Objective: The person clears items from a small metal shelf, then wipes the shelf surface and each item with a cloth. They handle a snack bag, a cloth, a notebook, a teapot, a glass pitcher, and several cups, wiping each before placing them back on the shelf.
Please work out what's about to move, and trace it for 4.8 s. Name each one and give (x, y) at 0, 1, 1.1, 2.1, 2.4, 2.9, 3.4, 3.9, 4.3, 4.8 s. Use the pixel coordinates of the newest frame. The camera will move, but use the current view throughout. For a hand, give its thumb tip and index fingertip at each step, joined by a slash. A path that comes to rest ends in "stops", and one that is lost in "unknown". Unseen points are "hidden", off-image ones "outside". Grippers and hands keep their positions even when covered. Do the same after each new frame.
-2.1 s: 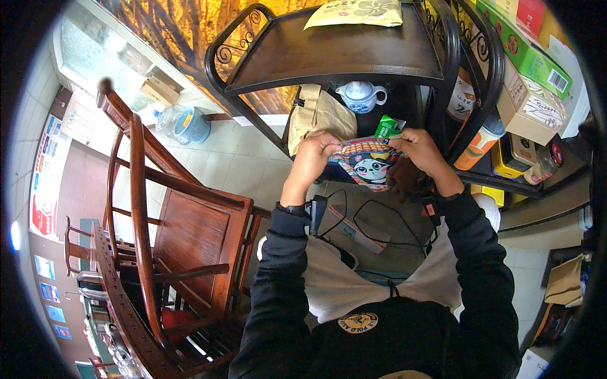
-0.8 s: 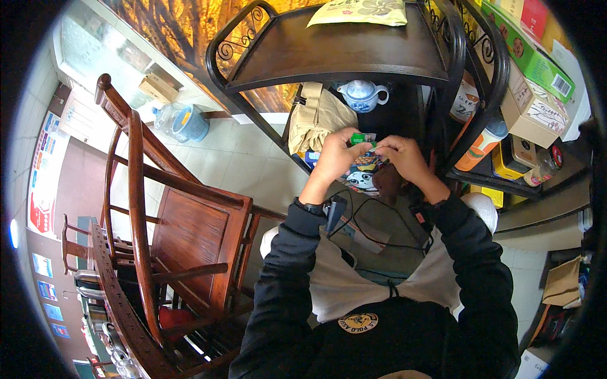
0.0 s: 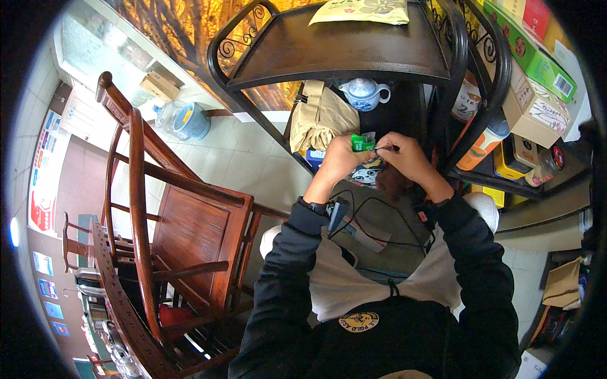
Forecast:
colorful panda snack bag: (365, 171) (366, 170) (367, 168) (366, 166) (352, 154) (264, 47) (255, 7) (273, 10) (255, 9) outside
brown cloth: (392, 181) (392, 177) (394, 176) (400, 174) (404, 171) (379, 54) outside (355, 5) (394, 24) (393, 26)
pale yellow pouch: (361, 11) (361, 11) (361, 11) (361, 11) (361, 11) hidden hidden hidden (341, 14) outside
left hand: (373, 157)/(367, 151) (362, 157)/(358, 154) (360, 155)/(355, 154) (353, 157)/(349, 153) (329, 132)/(323, 131) (193, 11)/(197, 7) outside (265, 30)/(265, 27) (253, 30)/(245, 43) (340, 7)/(327, 14)
right hand: (381, 150)/(381, 149) (387, 146)/(389, 146) (386, 147)/(389, 145) (390, 142)/(389, 140) (395, 125)/(392, 120) outside outside outside (357, 19)/(359, 19) outside

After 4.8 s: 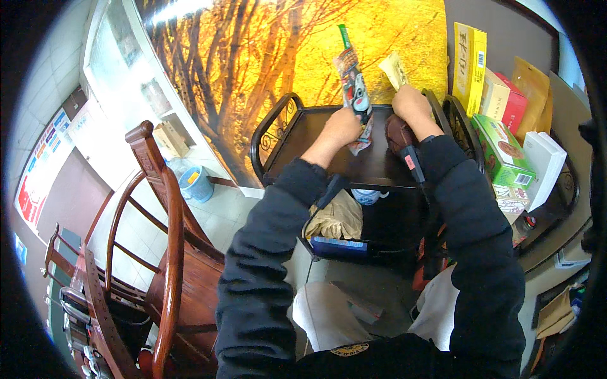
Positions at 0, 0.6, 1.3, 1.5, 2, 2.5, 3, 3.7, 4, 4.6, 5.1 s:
colorful panda snack bag: (355, 95) (393, 86) (392, 100) (392, 100) (392, 100) (392, 100) (392, 100) (392, 100) (392, 100) (392, 100) (391, 88)
brown cloth: (398, 135) (411, 139) (373, 224) (376, 257) (389, 255) (394, 254) (387, 253) (385, 255) (384, 259) stops
pale yellow pouch: (395, 73) (415, 74) (413, 101) stops
tan paper bag: (337, 219) (337, 219) (337, 219) (337, 219) (340, 210) (341, 215) (325, 233) (328, 117) (328, 116) (332, 101) (347, 97)
left hand: (361, 118)/(348, 121) (398, 122)/(391, 122) (316, 199)/(316, 196) (320, 213)/(305, 209) (332, 209)/(324, 212) (304, 208)/(308, 211) (250, 226)/(255, 209) (305, 103)/(298, 100) (327, 151)/(275, 118) (335, 128)/(287, 108) (397, 122)/(370, 119)
right hand: (401, 98)/(402, 99) (408, 94)/(426, 86) (374, 202)/(375, 200) (372, 223)/(373, 221) (385, 230)/(387, 229) (389, 227)/(390, 228) (384, 229)/(384, 230) (381, 230)/(382, 231) (378, 235)/(379, 235) stops

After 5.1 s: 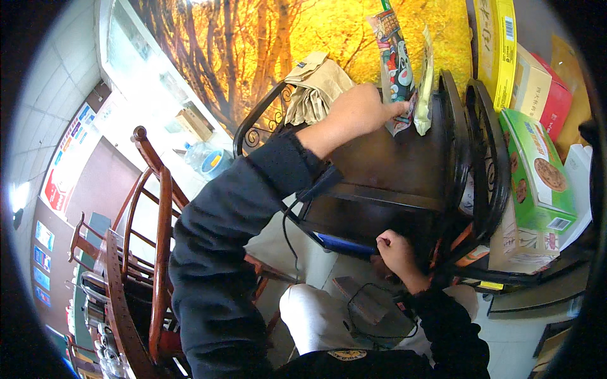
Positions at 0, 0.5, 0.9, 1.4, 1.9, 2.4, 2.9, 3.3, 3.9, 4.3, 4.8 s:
colorful panda snack bag: (395, 68) (367, 67) (360, 59) (348, 29) stops
brown cloth: (381, 267) (383, 267) (383, 265) (384, 266) (384, 268) (383, 269) (390, 268) (390, 256) (389, 256) (391, 259) (396, 261)
pale yellow pouch: (425, 81) (425, 81) (425, 81) (395, 76) (393, 74) (389, 73) (393, 80) stops
spiral desk calendar: (360, 301) (360, 301) (360, 301) (360, 301) (360, 301) (360, 301) (360, 301) (360, 301) (360, 301) (360, 301) (357, 282)
left hand: (402, 113)/(371, 108) (368, 96)/(353, 100) (367, 95)/(351, 102) (411, 94)/(396, 116) (377, 92)/(372, 93) (402, 93)/(378, 121) (326, 90)/(317, 118) (324, 225)/(319, 239) (340, 282)/(346, 274) (344, 285)/(345, 283) (338, 267)/(341, 265)
right hand: (378, 240)/(380, 239) (379, 239)/(381, 238) (380, 238)/(382, 237) (380, 240)/(382, 239) (379, 240)/(382, 240) (379, 242)/(381, 242) (379, 251)/(386, 242) (396, 253)/(398, 245) (401, 251)/(401, 244) (403, 255)/(397, 247) (404, 256)/(393, 250)

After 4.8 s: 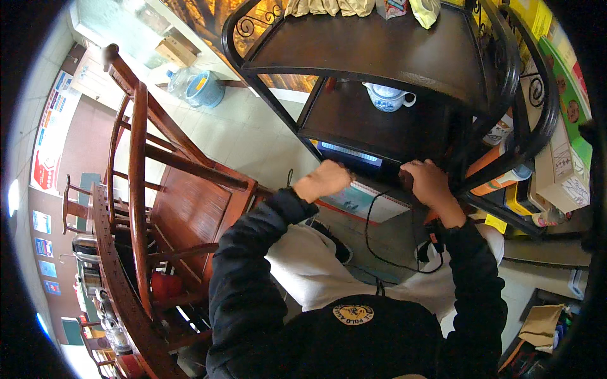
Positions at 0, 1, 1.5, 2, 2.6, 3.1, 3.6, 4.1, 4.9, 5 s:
spiral desk calendar: (365, 200) (253, 158) outside outside outside outside (322, 3) outside outside outside
left hand: (342, 184)/(345, 181) (150, 100)/(156, 95) outside outside (252, 20)/(235, 13) (266, 48)/(260, 41) (263, 44)/(253, 39) (342, 23)/outside (398, 55)/(393, 52) (397, 55)/(395, 52)
right hand: (417, 174)/(404, 166) (423, 197)/(411, 188) (415, 195)/(407, 189) stops

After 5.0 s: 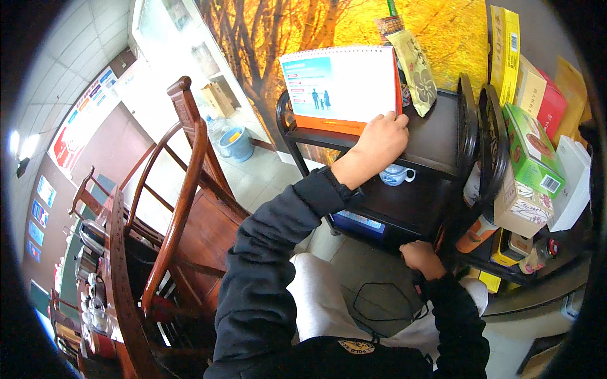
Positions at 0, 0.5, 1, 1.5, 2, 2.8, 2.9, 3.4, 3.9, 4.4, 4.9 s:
brown cloth: hidden hidden (398, 256) (410, 255) (418, 253) (409, 249) (408, 248) (406, 245) (408, 247) (418, 249) (422, 264)
spiral desk calendar: (341, 89) (348, 124) stops
blue and white porcelain teapot: (395, 174) (395, 174) (395, 174) (395, 174) (395, 174) (390, 175) (388, 177) (389, 179) (388, 181) (376, 205) (382, 255)
left hand: (398, 139)/(397, 136) (364, 182)/(374, 173) (370, 206)/(370, 200) (383, 182)/(382, 181) (430, 182)/(419, 170) (393, 184)/(398, 190) (383, 181)/(389, 190) (387, 180)/(385, 194) (385, 181)/(381, 190) (361, 208)/(353, 215) (374, 264)/(369, 273)
right hand: (408, 256)/(405, 253) (406, 253)/(406, 251) (409, 252)/(411, 246) (420, 234)/(427, 231) (424, 235)/(426, 235) (421, 233)/(426, 231) (419, 233)/(425, 231) (417, 231)/(423, 231) (418, 229)/(424, 227) (434, 228)/(437, 227) (436, 244)/(436, 241)

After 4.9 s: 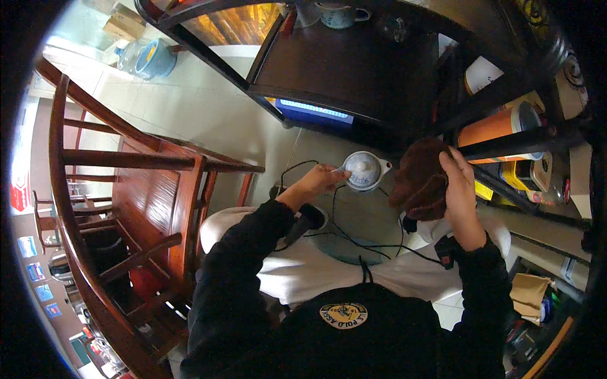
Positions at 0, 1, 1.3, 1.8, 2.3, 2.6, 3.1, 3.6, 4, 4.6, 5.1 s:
brown cloth: (419, 179) (409, 196) (408, 195) (408, 196) (394, 191) (387, 183) (381, 174) (382, 174) (385, 156) (390, 114) (383, 112)
blue and white porcelain teapot: (362, 171) (357, 164) stops
clear glass pitcher: (393, 28) (393, 28) (393, 28) (393, 28) (393, 28) (393, 28) (391, 36) (389, 43) (387, 50) (322, 141) (334, 148)
left hand: (348, 172)/(343, 182) (355, 175)/(353, 179) (359, 177)/(355, 179) (363, 175)/(357, 180) (366, 189)/(363, 175) (376, 154)/(366, 151) (405, 24)/(410, 34) (388, 28)/(395, 35) (364, 44)/(369, 54) (306, 161)/(310, 169) (333, 164)/(335, 167)
right hand: (440, 154)/(436, 145) (416, 173)/(413, 173) (415, 173)/(414, 173) (415, 174)/(417, 176) (401, 168)/(407, 166) (400, 159)/(406, 158) (391, 157)/(392, 152) (392, 158)/(392, 153) (398, 135)/(404, 134) (396, 89)/(415, 83) (394, 90)/(399, 76)

